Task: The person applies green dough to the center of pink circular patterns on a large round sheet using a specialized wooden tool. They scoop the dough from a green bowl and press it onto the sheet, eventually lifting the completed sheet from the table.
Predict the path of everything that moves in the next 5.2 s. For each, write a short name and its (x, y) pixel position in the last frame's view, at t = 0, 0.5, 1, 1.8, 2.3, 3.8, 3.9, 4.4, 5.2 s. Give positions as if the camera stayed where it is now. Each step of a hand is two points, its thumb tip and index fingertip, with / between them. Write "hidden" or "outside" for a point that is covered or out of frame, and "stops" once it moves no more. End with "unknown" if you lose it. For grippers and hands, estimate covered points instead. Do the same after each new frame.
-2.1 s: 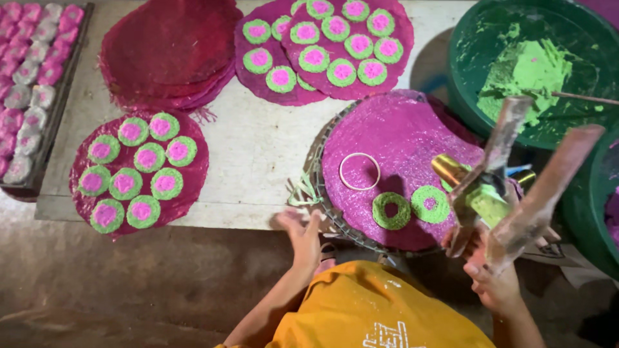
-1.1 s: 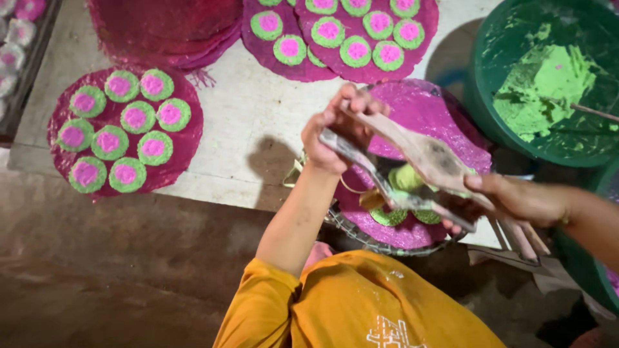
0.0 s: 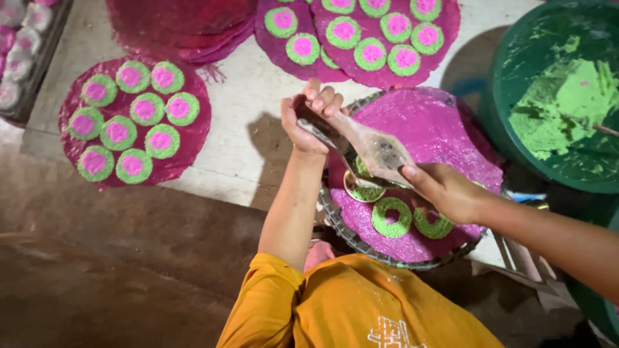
wooden dough press with brass nozzle: (377, 159) (464, 150) (531, 169) (393, 120) (394, 114) (553, 166) (560, 171) (486, 311) (546, 253)
small white ring mold: (365, 184) (365, 184) (376, 151) (369, 142) (369, 142) (392, 139) (413, 153) (422, 166) (422, 166)
left hand: (289, 99)/(309, 102) (374, 155)/(372, 117) (372, 180)/(371, 113) (294, 54)/(322, 70) (310, 60)/(327, 75) (404, 172)/(393, 117) (424, 187)/(419, 126) (468, 304)/(500, 278) (458, 245)/(463, 228)
right hand: (407, 167)/(416, 198) (516, 168)/(493, 190) (592, 210)/(500, 204) (427, 119)/(433, 156) (423, 117)/(437, 143) (584, 216)/(513, 197) (587, 224)/(519, 203) outside/(584, 321) outside

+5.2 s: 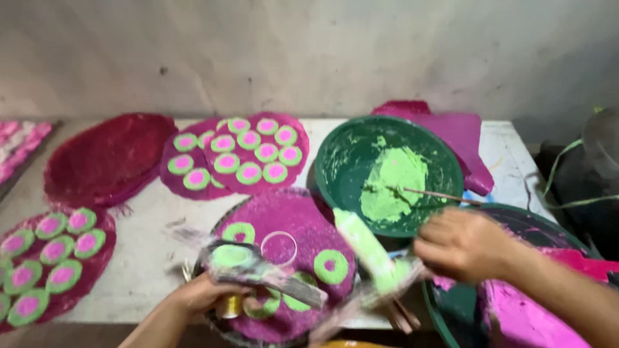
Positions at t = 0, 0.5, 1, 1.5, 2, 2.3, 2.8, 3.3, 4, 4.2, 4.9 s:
wooden dough press with brass nozzle: (300, 274) (327, 179) (334, 181) (337, 180) (283, 178) (268, 222) (170, 218) (158, 203) (162, 208) (168, 221) (140, 248)
wooden spatula for green dough: (430, 194) (407, 190) (398, 184) (393, 203) (403, 184) (365, 195) (267, 208) (246, 233) (233, 238) (250, 223) (262, 204)
left hand: (261, 291)/(277, 279) (342, 198)/(341, 192) (351, 199)/(346, 189) (353, 193)/(340, 176) (299, 181)/(289, 167) (279, 226)/(268, 193) (184, 229)/(182, 214) (172, 219)/(129, 180) (175, 216)/(154, 191) (178, 220)/(157, 192) (157, 248)/(157, 220)
right hand: (415, 269)/(420, 255) (418, 192)/(407, 182) (408, 181)/(408, 181) (398, 204)/(400, 204) (425, 191)/(415, 191) (344, 208)/(335, 199) (256, 237)/(249, 215) (218, 251)/(219, 231) (206, 251)/(208, 234) (215, 235)/(225, 230) (195, 235)/(186, 230)

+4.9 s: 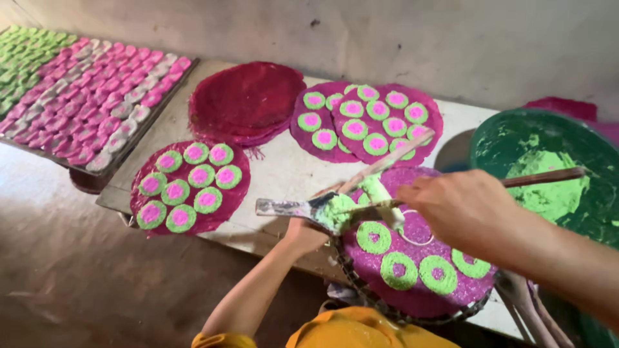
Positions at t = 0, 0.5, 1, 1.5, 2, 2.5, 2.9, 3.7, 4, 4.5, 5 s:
wooden dough press with brass nozzle: (331, 207) (309, 186) (334, 168) (330, 164) (449, 233) (448, 235) (505, 232) (444, 242) (455, 216) (421, 205) (429, 201)
wooden spatula for green dough: (455, 191) (436, 203) (392, 194) (497, 186) (551, 214) stops
left hand: (347, 211)/(350, 183) (325, 190)/(319, 173) (344, 183)/(319, 144) (347, 185)/(341, 178) (428, 269)/(433, 248) (445, 276)/(459, 249) (432, 229)/(436, 206) (386, 170)/(420, 159) (388, 170)/(396, 159) (350, 162)/(364, 161) (367, 156)/(378, 160)
right hand: (424, 210)/(404, 203) (418, 214)/(409, 196) (398, 213)/(391, 200) (505, 204)/(507, 192) (527, 220)/(532, 162) (481, 269)/(493, 203) (533, 292)/(498, 252) (496, 264)/(456, 286) (500, 225)/(477, 253) (453, 209)/(454, 241) (455, 211)/(461, 232)

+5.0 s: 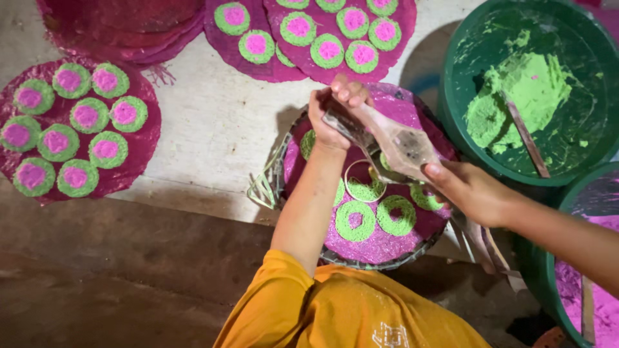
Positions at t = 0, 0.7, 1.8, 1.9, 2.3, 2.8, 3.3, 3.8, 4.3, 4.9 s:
wooden dough press with brass nozzle: (399, 152) (476, 167) (585, 228) (573, 214) (534, 173) (481, 190) (454, 193) (391, 185) (388, 182) (394, 192)
small white ring mold: (366, 181) (366, 181) (366, 181) (366, 181) (366, 181) (366, 181) (363, 202) stops
round woven tray with pink sheet: (368, 176) (368, 176) (368, 176) (363, 176) (356, 180) (350, 175) stops
left hand: (317, 88)/(333, 94) (384, 156)/(372, 122) (322, 195)/(283, 162) (313, 224)/(267, 199) (272, 192)/(263, 166) (289, 136)/(290, 118) (354, 197)/(361, 171) (293, 130)/(316, 141) (309, 136)/(320, 146) (318, 136)/(332, 147)
right hand: (429, 167)/(431, 181) (530, 192)/(479, 198) outside/(528, 235) (607, 273)/(523, 222) (575, 229)/(492, 197) (529, 238)/(456, 211) (503, 230)/(439, 216) (423, 184)/(438, 224) (417, 192)/(434, 209) (428, 195)/(446, 223)

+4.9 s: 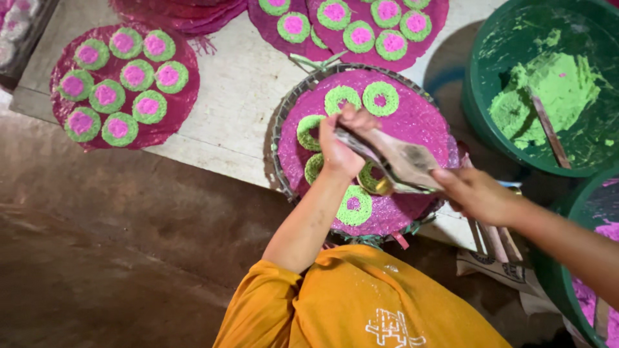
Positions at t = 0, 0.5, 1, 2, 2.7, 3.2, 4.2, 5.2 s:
wooden dough press with brass nozzle: (406, 166) (521, 176) (551, 194) (408, 117) (412, 123) (481, 125) (508, 169) (468, 214)
small white ring mold: (374, 177) (380, 175) (406, 140) (400, 137) (400, 137) (398, 137) (393, 139) (419, 173)
left hand: (337, 106)/(350, 117) (377, 201)/(387, 139) (397, 161)/(407, 126) (347, 54)/(353, 72) (361, 61)/(361, 74) (405, 141)/(382, 105) (399, 160)/(388, 114) (445, 234)/(469, 196)
right hand: (440, 173)/(456, 204) (566, 214)/(490, 207) (590, 239)/(513, 214) (437, 121)/(446, 149) (444, 123)/(445, 147) (514, 144)/(491, 161) (533, 206)/(483, 199) (487, 251)/(486, 233)

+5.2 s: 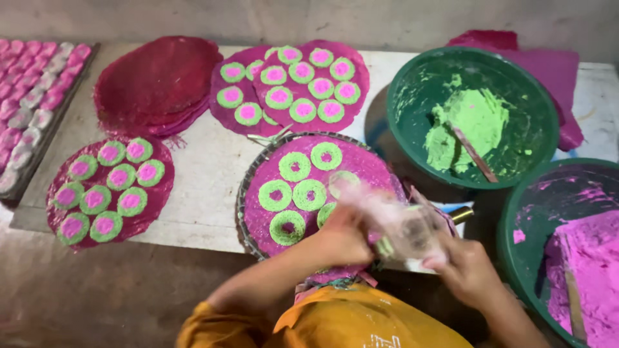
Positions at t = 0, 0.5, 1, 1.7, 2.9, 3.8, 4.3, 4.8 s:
wooden dough press with brass nozzle: (404, 232) (342, 248) (291, 261) (378, 208) (358, 197) (390, 110) (405, 111) (366, 106)
wooden spatula for green dough: (472, 153) (472, 153) (472, 153) (472, 153) (472, 153) (478, 112) (462, 139) (507, 130)
left hand: (388, 254)/(397, 214) (337, 324)/(352, 313) (283, 261)/(292, 249) (367, 249)/(373, 240) (365, 226)/(365, 223) (409, 130)/(401, 122) (425, 125)/(411, 107) (375, 113)/(368, 96)
right hand: (428, 263)/(431, 248) (416, 316)/(424, 290) unknown

